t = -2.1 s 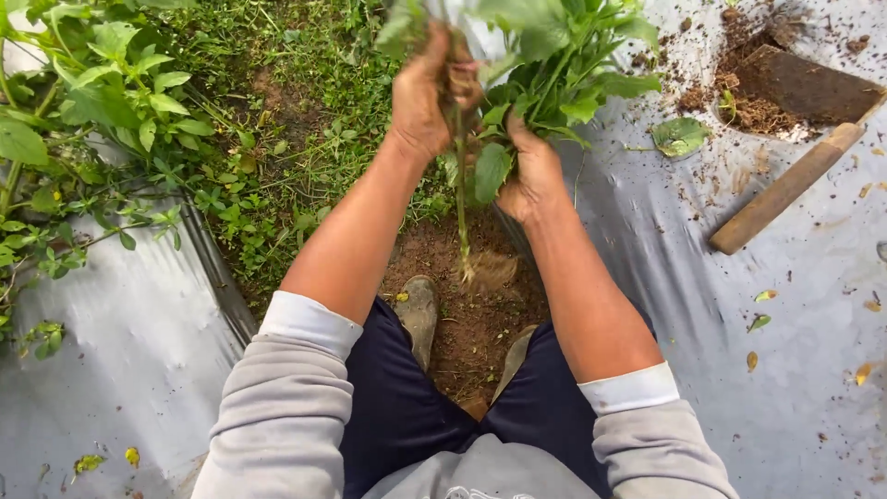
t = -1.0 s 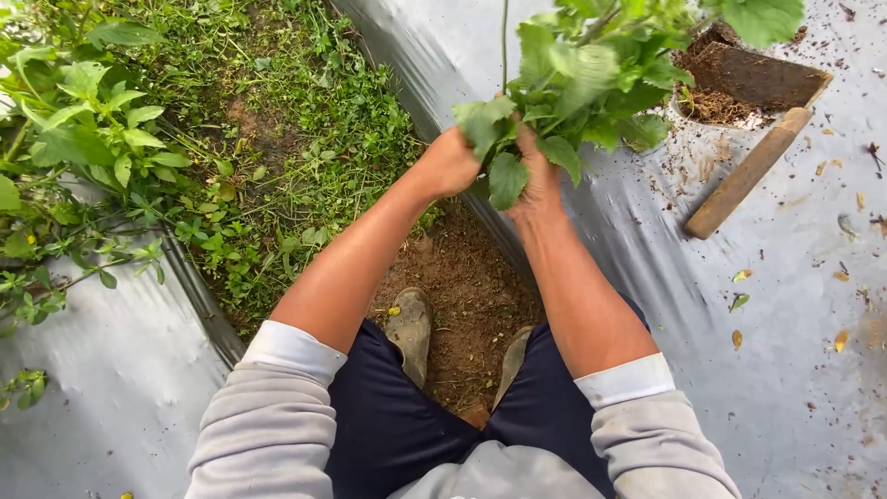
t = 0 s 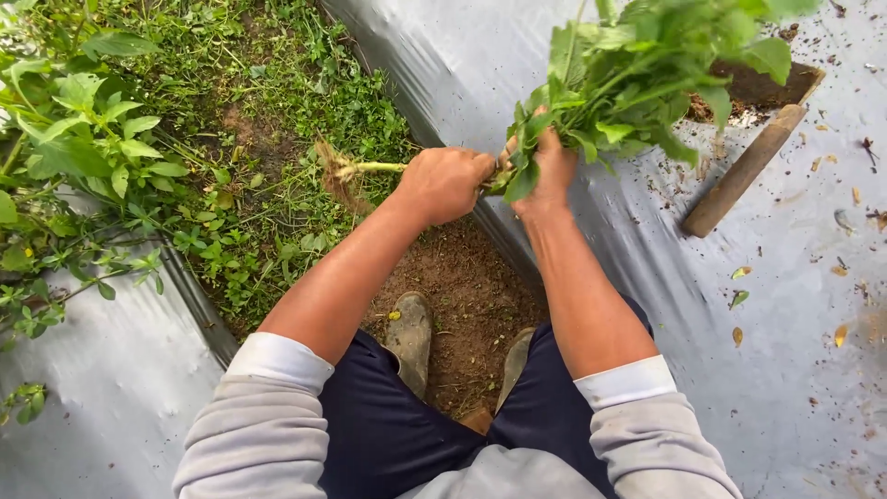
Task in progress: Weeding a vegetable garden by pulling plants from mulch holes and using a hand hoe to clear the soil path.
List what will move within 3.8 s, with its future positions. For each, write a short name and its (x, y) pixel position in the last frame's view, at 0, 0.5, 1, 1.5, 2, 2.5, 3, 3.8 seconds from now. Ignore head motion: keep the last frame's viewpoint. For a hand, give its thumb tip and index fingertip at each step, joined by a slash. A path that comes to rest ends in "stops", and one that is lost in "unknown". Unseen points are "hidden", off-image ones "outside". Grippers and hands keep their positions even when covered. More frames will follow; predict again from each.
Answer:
bunch of leafy weeds: (617, 83) (507, 95) (622, 118) (734, 138) (452, 144) (727, 336) outside outside
left hand: (469, 179)/(474, 177) (495, 203)/(477, 200) (549, 172)/(562, 191) (613, 195)/(668, 111) (505, 134)/(478, 89) (639, 268)/(654, 235) (772, 493)/(808, 469) outside
right hand: (535, 112)/(519, 125) (478, 148)/(477, 167) (570, 184)/(562, 162) (630, 181)/(632, 181) (469, 232)/(466, 215) (652, 383)/(663, 391) (701, 481)/(692, 481) outside

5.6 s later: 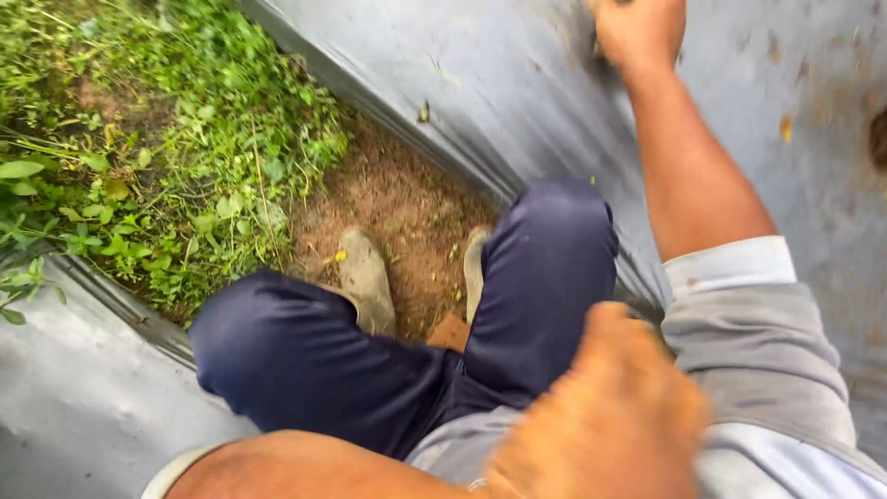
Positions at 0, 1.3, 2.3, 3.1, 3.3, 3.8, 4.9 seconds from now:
hand hoe with wooden handle: (610, 21) outside outside (118, 60) (97, 95) (116, 81) (130, 130)
thin dry twig: hidden hidden hidden (209, 215) (187, 205) (264, 273) (209, 394)
left hand: (627, 426)/(610, 382) outside (211, 271)/(218, 268) (279, 255)/(275, 257) (286, 270)/(279, 270) (338, 265)/(332, 262) (370, 431)/(370, 420)
right hand: outside outside (356, 112)/(375, 94) (211, 143)/(217, 122) (197, 162)/(199, 141) (223, 156)/(226, 132) (223, 178)/(222, 153)

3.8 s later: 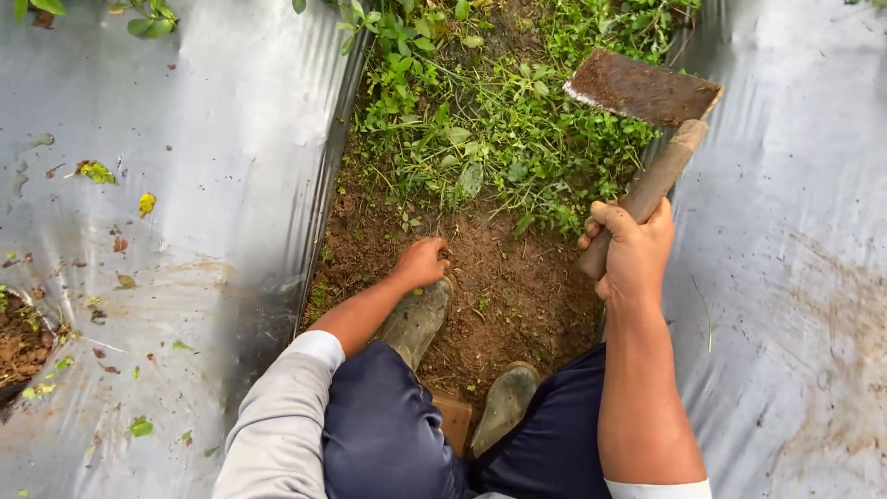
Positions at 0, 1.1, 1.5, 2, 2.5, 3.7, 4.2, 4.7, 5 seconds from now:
hand hoe with wooden handle: (679, 139) (614, 135) (581, 137) (584, 154) (595, 177) (510, 278) (508, 242) (494, 241) (502, 257)
thin dry twig: (439, 229) (340, 272) hidden hidden hidden hidden hidden hidden hidden
left hand: (447, 265)/(445, 256) (322, 396)/(326, 383) outside (332, 280)/(330, 265) (456, 226)/(475, 202) (445, 204)/(448, 187) (444, 195)/(439, 193) (438, 212)/(430, 199) (437, 230)/(434, 214)
right hand: (594, 205)/(619, 201) (559, 199)/(583, 190) (535, 202)/(559, 190) (546, 193)/(561, 200) (558, 213)/(564, 224) (475, 288)/(479, 289) (476, 249)/(482, 255) (462, 259)/(472, 264) (469, 271)/(477, 276)

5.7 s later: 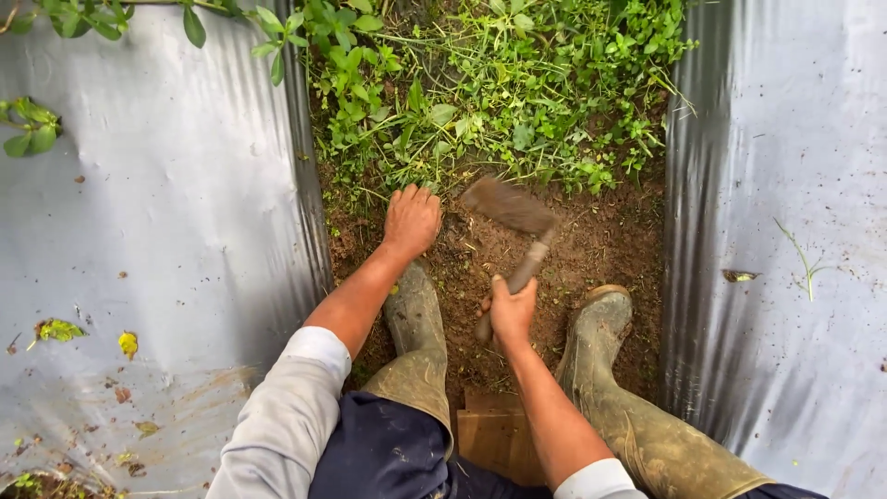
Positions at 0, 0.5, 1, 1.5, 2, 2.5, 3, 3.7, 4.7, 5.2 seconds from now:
hand hoe with wooden handle: (531, 249) (527, 243) (521, 217) (523, 203) (499, 190) (524, 184) (485, 198) (512, 190) (464, 202) (482, 172)
left hand: (439, 202)/(432, 204) (440, 221)/(430, 207) (422, 206)/(416, 203) (418, 207)/(415, 202) (411, 192)/(408, 178) (411, 190)/(408, 185) (401, 197)/(401, 197) (437, 238)/(442, 194) (382, 218)/(385, 204) (384, 221)/(385, 208)
right hand: (502, 271)/(513, 269) (495, 265)/(507, 263) (480, 236)/(493, 235) (478, 227)/(502, 226) (472, 225)/(492, 219) (472, 215)/(492, 207) (466, 241)/(479, 231) (480, 232)/(494, 225) (448, 242)/(461, 235) (451, 211)/(466, 205)

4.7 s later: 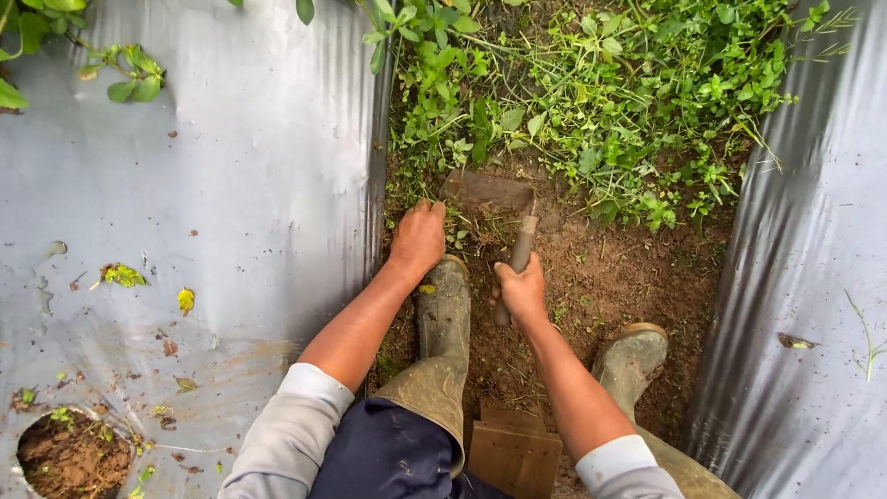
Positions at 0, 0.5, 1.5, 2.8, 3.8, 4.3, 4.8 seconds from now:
hand hoe with wooden handle: (521, 225) (544, 197) (502, 193) (548, 226) (489, 206) (519, 205) (521, 205)
small clump of grassy weeds: hidden hidden hidden (455, 215) (455, 215) (455, 215) (459, 169)
left hand: (433, 225)/(438, 212) (434, 228)/(436, 215) (431, 234)/(436, 219) (427, 176)/(424, 169) (433, 171)/(430, 172) stops
right hand: (498, 261)/(511, 256) (506, 231)/(520, 227) (479, 237)/(491, 229) (516, 263)/(528, 259) (465, 238)/(477, 234) (468, 234)/(479, 233) (478, 233)/(489, 233)

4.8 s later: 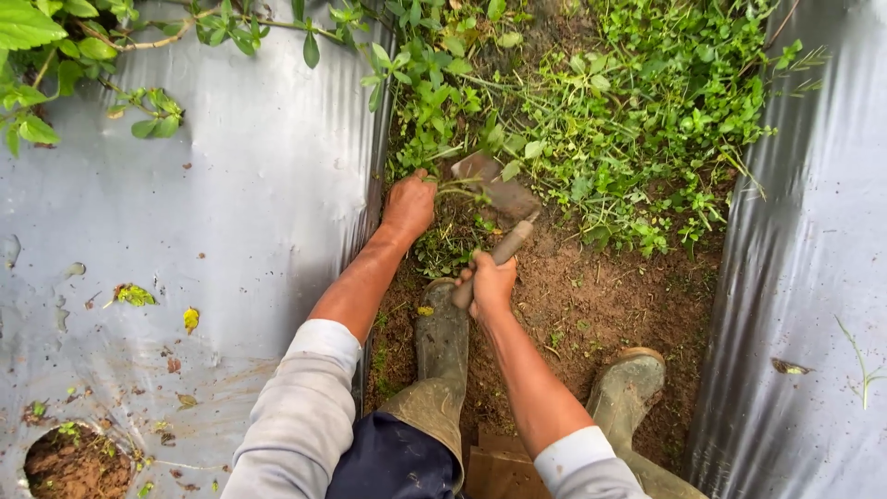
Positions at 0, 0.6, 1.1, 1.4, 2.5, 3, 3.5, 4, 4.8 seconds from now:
hand hoe with wooden handle: (516, 226) (523, 231) (493, 240) (551, 229) (584, 229) (594, 244) (642, 260) (656, 290) (675, 291)
small clump of grassy weeds: (455, 191) (471, 221) (479, 232) (495, 242) (504, 255) (518, 249) (523, 299) (552, 320) (536, 339)
left hand: (432, 187)/(428, 188) (442, 214)/(446, 219) (455, 242)/(462, 243) (475, 253)/(476, 253) (480, 286)/(487, 268) (489, 266)/(501, 255) (497, 290)/(505, 232) (517, 336)/(533, 322) (482, 303)/(501, 276)
right hand: (474, 252)/(485, 252) (487, 261)/(496, 255) (489, 277)/(500, 266) (515, 263)/(528, 260) (548, 268)/(562, 264) (554, 275)/(573, 274) (590, 284)/(609, 285) (601, 309)/(615, 314) (620, 311)/(637, 315)

